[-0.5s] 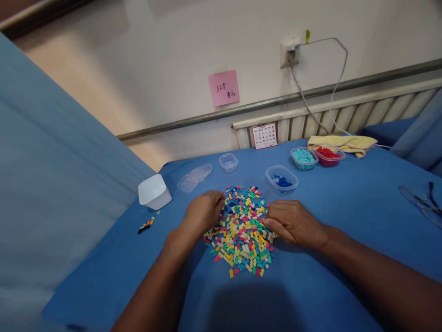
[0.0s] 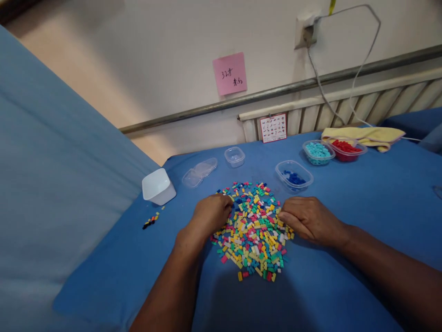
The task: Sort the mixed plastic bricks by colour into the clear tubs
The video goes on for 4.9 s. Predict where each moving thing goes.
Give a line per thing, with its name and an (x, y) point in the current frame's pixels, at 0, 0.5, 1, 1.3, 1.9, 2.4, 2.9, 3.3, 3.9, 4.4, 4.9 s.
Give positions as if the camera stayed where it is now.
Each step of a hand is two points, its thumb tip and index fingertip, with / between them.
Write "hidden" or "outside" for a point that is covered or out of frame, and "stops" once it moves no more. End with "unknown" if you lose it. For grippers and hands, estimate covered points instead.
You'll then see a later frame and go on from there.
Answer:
small dark blue brick: hidden hidden hidden (238, 196) (274, 162) hidden hidden hidden hidden hidden hidden
small dark blue brick: hidden hidden hidden hidden hidden hidden (240, 191) (283, 164) hidden hidden hidden
left hand: (226, 208)/(230, 209) (235, 210)/(235, 208) (234, 206)/(237, 209) (236, 197)/(238, 196) (271, 166)/(274, 164) (237, 203)/(244, 203) (238, 195)/(240, 195) (279, 167)/(283, 165) (249, 181)/(252, 182) (254, 183)/(258, 181) (264, 185)/(267, 183)
right hand: (279, 216)/(288, 225) (279, 214)/(289, 224) (278, 213)/(290, 223) (276, 206)/(290, 218) (279, 201)/(294, 215) (278, 204)/(296, 216) (278, 203)/(295, 217) (277, 200)/(293, 214) stops

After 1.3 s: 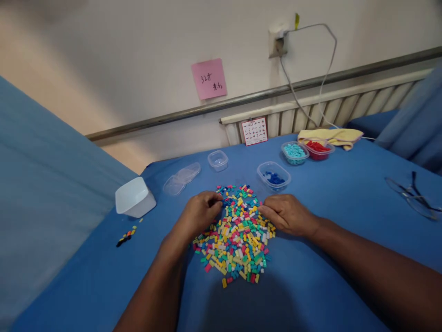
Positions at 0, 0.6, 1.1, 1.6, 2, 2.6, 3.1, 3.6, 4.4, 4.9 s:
small dark blue brick: (223, 202) (256, 166) hidden hidden hidden hidden hidden hidden hidden hidden
small dark blue brick: hidden hidden hidden (224, 196) (264, 168) hidden hidden hidden hidden hidden
left hand: (220, 203)/(223, 202) (253, 170)/(256, 168) (222, 209)/(230, 208) (223, 201)/(225, 201) (261, 170)/(265, 168) (234, 186)/(237, 187) (239, 187)/(243, 185) (248, 189)/(252, 187) (242, 184)/(245, 185) (242, 212)/(246, 218)
right hand: (259, 210)/(273, 220) (261, 204)/(277, 216) (261, 207)/(278, 218) (260, 207)/(278, 218) (259, 203)/(275, 216) (260, 200)/(276, 213) stops

